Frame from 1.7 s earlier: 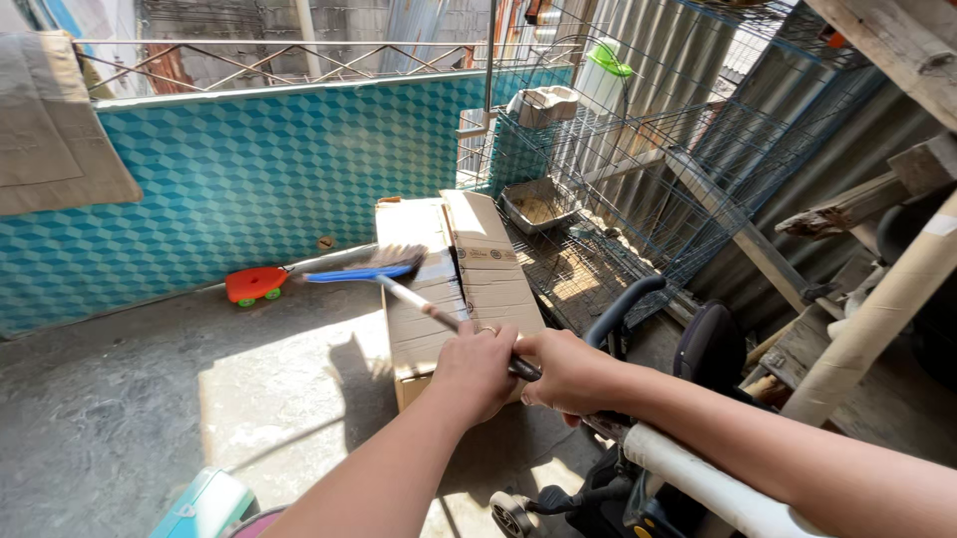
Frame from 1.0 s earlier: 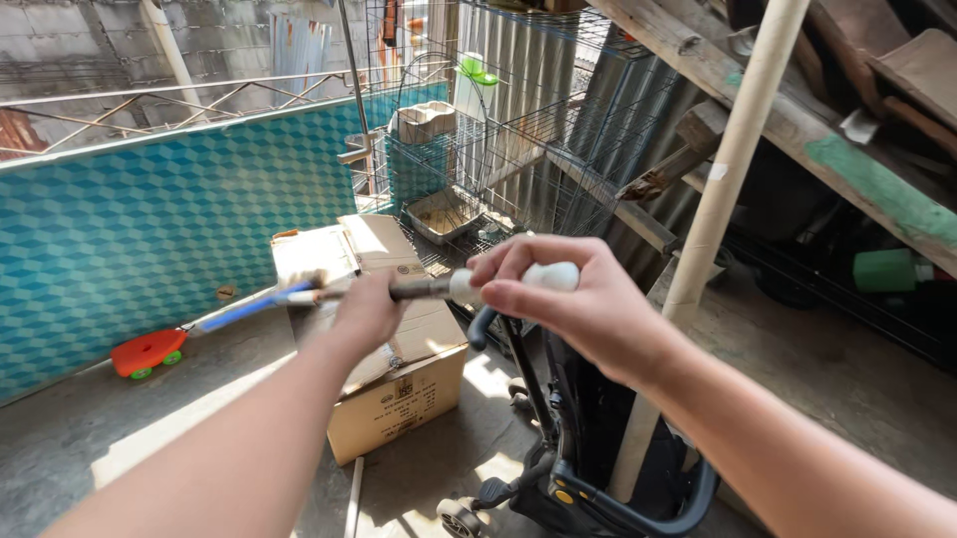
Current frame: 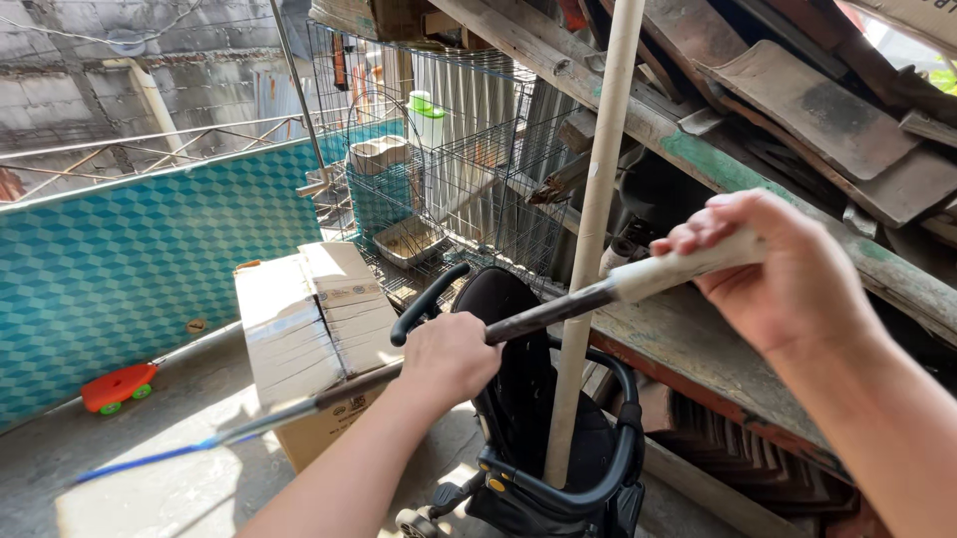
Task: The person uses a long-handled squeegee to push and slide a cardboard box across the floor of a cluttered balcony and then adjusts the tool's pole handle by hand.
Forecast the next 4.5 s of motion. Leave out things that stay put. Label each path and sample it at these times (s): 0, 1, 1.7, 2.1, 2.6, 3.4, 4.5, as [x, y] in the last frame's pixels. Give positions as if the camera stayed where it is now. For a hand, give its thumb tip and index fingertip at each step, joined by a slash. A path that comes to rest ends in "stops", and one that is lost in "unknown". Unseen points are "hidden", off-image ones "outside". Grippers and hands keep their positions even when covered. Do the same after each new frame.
long-handled broom with blue head: [381, 375] [371, 300] [275, 297] [307, 234] [240, 269] [243, 254] [332, 270]
left hand: [497, 342]/[475, 355] [497, 272]/[476, 281] [388, 268]/[378, 290] [338, 250]/[333, 250] [350, 227]/[336, 256] [351, 228]/[340, 256] [433, 262]/[430, 274]
right hand: [704, 213]/[722, 209] [775, 90]/[793, 117] [519, 107]/[527, 118] [334, 194]/[333, 209] [407, 114]/[417, 115] [408, 118]/[417, 115] [503, 154]/[508, 169]

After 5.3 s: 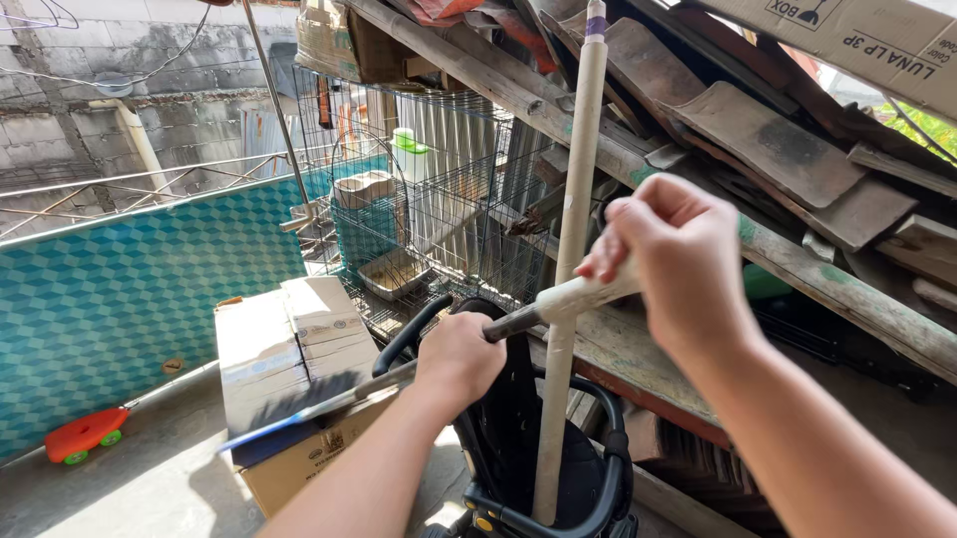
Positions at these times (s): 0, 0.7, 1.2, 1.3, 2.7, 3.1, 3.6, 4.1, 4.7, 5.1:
long-handled broom with blue head: [404, 374] [381, 350] [179, 382] [117, 374] [39, 321] [5, 312] [8, 291] [24, 282] [94, 322] [17, 276]
left hand: [496, 329]/[494, 345] [488, 311]/[485, 325] [320, 318]/[318, 336] [256, 318]/[258, 328] [117, 333]/[136, 345] [141, 281]/[143, 290] [107, 304]/[100, 324] [120, 293]/[106, 308] [170, 330]/[163, 355] [151, 285]/[147, 295]
right hand: [620, 212]/[635, 232] [627, 174]/[638, 194] [409, 159]/[419, 171] [286, 201]/[297, 213] outside outside outside outside outside outside

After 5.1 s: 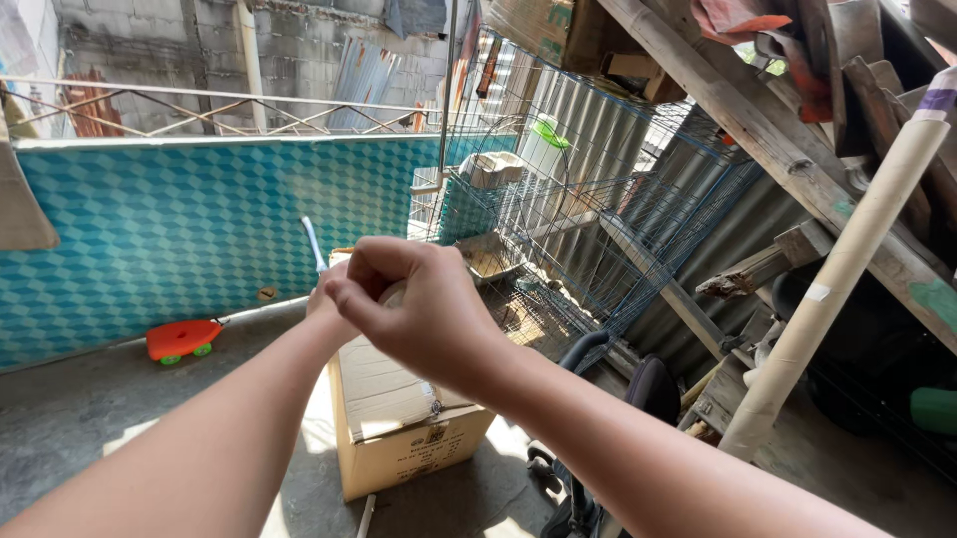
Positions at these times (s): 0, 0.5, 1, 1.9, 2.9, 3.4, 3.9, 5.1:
long-handled broom with blue head: [318, 262] [410, 347] [364, 343] [243, 333] [345, 391] [353, 372] [287, 320] [379, 363]
left hand: [397, 284]/[379, 288] [436, 351]/[418, 372] [402, 314]/[388, 311] [337, 372]/[365, 377] [360, 383]/[379, 401] [371, 357]/[385, 375] [367, 322]/[356, 323] [392, 358]/[404, 372]
right hand: [333, 288]/[355, 303] [363, 235]/[389, 260] [316, 273]/[344, 299] [268, 422]/[333, 409] [258, 301]/[319, 319] [272, 343]/[346, 350] [297, 405]/[323, 397] [319, 306]/[368, 308]

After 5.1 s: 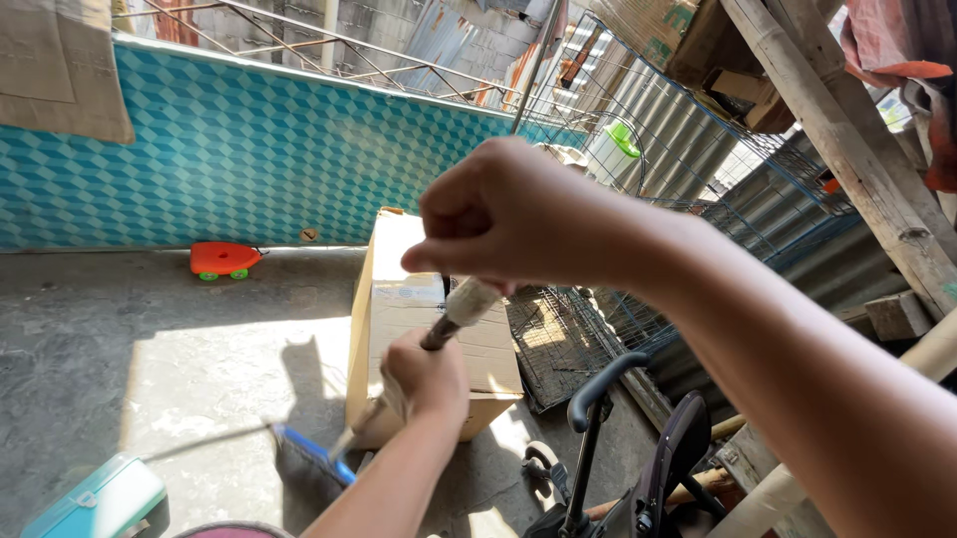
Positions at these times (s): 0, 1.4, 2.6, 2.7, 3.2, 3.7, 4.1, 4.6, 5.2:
long-handled broom with blue head: [437, 336] outside outside outside outside outside [744, 521] outside [836, 501]
brown cardboard box: [419, 321] [419, 321] [419, 321] [419, 321] [419, 321] [419, 321] outside outside outside
left hand: [437, 328]/[447, 346] [808, 402]/[798, 441] [899, 515]/[867, 522] [847, 508]/[814, 504] [777, 501]/[749, 492] [771, 485]/[745, 466] [654, 482]/[630, 473] [792, 516]/[773, 516] [825, 527]/[793, 515]

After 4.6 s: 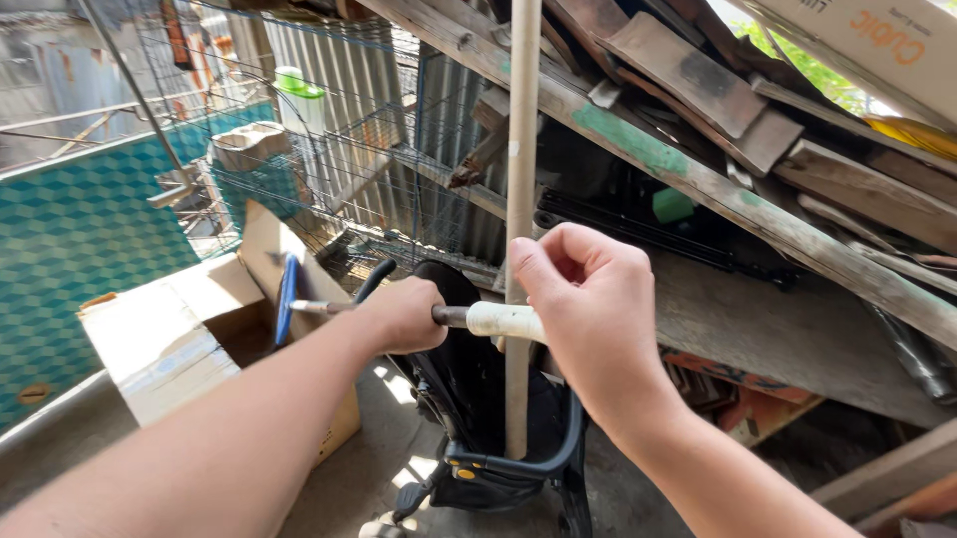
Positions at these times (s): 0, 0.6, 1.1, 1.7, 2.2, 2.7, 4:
long-handled broom with blue head: [446, 315] [345, 312] [357, 306] [264, 344] [196, 412] [186, 386] [71, 295]
brown cardboard box: [224, 359] [222, 367] [219, 370] [193, 395] [180, 406] [178, 403] [176, 381]
left hand: [435, 324]/[427, 333] [439, 317]/[425, 324] [454, 315]/[440, 314] [382, 349]/[361, 349] [313, 404]/[310, 416] [311, 388]/[305, 392] [205, 285]/[203, 295]
right hand: [509, 247]/[515, 285] [559, 215]/[567, 252] [638, 185]/[635, 225] [542, 231]/[539, 268] [384, 350]/[399, 379] [285, 356]/[294, 368] [89, 240]/[118, 261]

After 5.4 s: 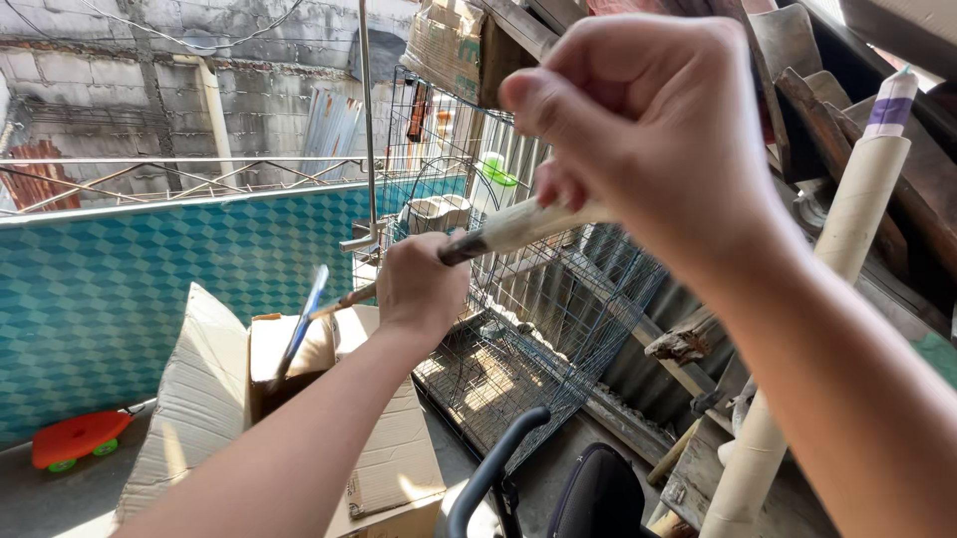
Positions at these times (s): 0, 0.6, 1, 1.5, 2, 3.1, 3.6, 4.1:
long-handled broom with blue head: [366, 293] [327, 455] outside hidden hidden outside hidden outside
brown cardboard box: [292, 418] [292, 418] [238, 490] outside outside hidden hidden hidden
left hand: [456, 239]/[449, 276] [389, 412]/[377, 445] [503, 497]/outside outside outside outside outside outside
right hand: [514, 86]/[520, 127] [262, 356]/[332, 439] unknown

